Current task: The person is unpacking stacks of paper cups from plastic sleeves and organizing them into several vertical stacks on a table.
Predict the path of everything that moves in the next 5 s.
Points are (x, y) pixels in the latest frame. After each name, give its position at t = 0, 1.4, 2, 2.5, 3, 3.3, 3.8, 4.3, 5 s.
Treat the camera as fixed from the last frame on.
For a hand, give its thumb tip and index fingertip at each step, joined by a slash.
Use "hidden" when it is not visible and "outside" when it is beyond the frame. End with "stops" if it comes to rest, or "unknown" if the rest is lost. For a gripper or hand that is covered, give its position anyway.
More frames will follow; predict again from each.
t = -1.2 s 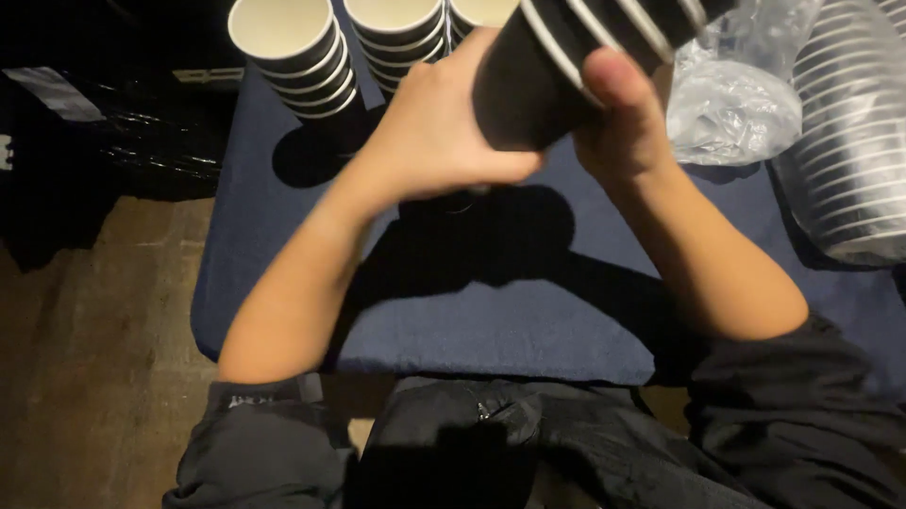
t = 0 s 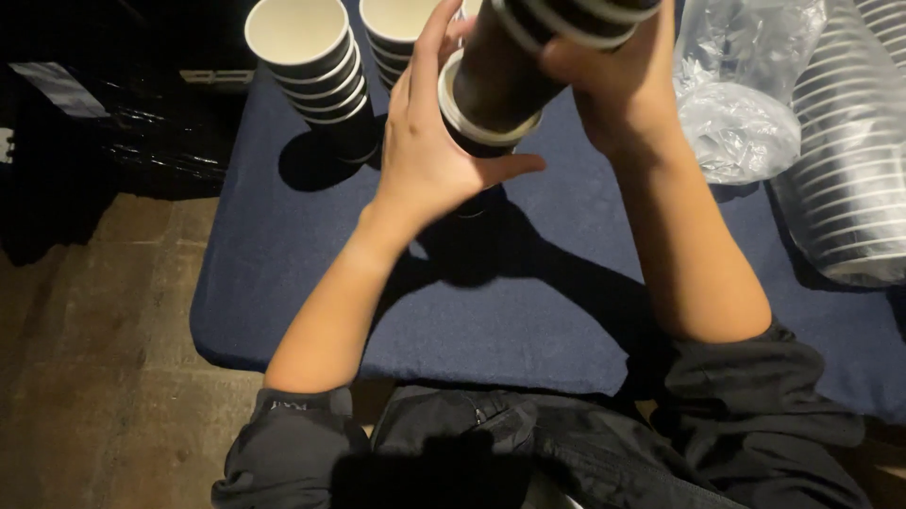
stack of black paper cups: (484, 134) (486, 180) (490, 140) (633, 69) (657, 26) stops
stack of black paper cups: hidden (563, 59) (669, 48) (742, 40) (687, 63) (560, 120) (580, 124) (558, 142) (586, 143)
left hand: (544, 167)/(446, 6) (542, 135)/(482, 16) (533, 192)/(441, 77) (648, 132)/(614, 23) (602, 227)/(551, 112) (570, 220)/(497, 107) (549, 250)/(532, 134) (556, 216)/(531, 131) (552, 263)/(546, 121)

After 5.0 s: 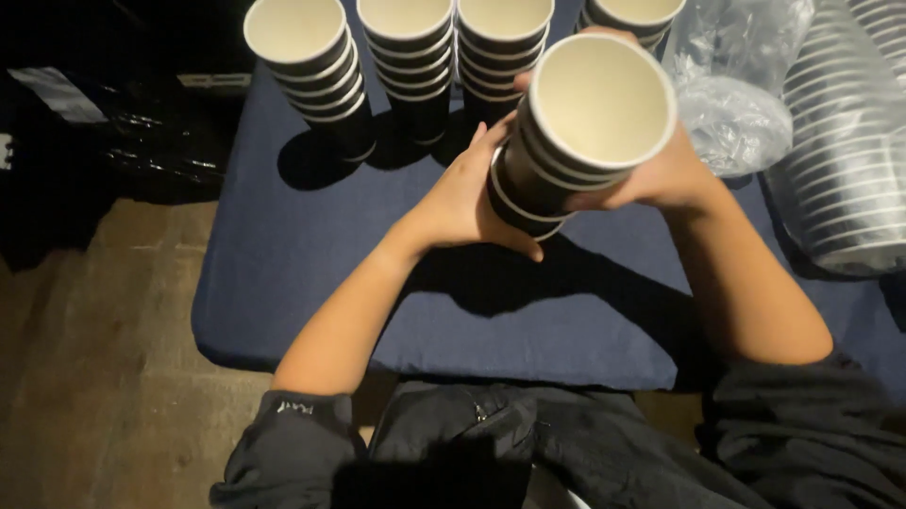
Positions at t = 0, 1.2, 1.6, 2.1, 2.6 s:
stack of black paper cups: (573, 139) (559, 144) (553, 121) (465, 145) (291, 136)
left hand: (543, 257)/(534, 118) (572, 207)/(547, 131) (560, 210)/(531, 108) (497, 202)/(447, 150) (361, 181)/(279, 150)
right hand: (553, 215)/(563, 51) (533, 167)/(595, 106) (580, 150)/(612, 137) (610, 132)/(675, 43) (564, 74)/(724, 1)

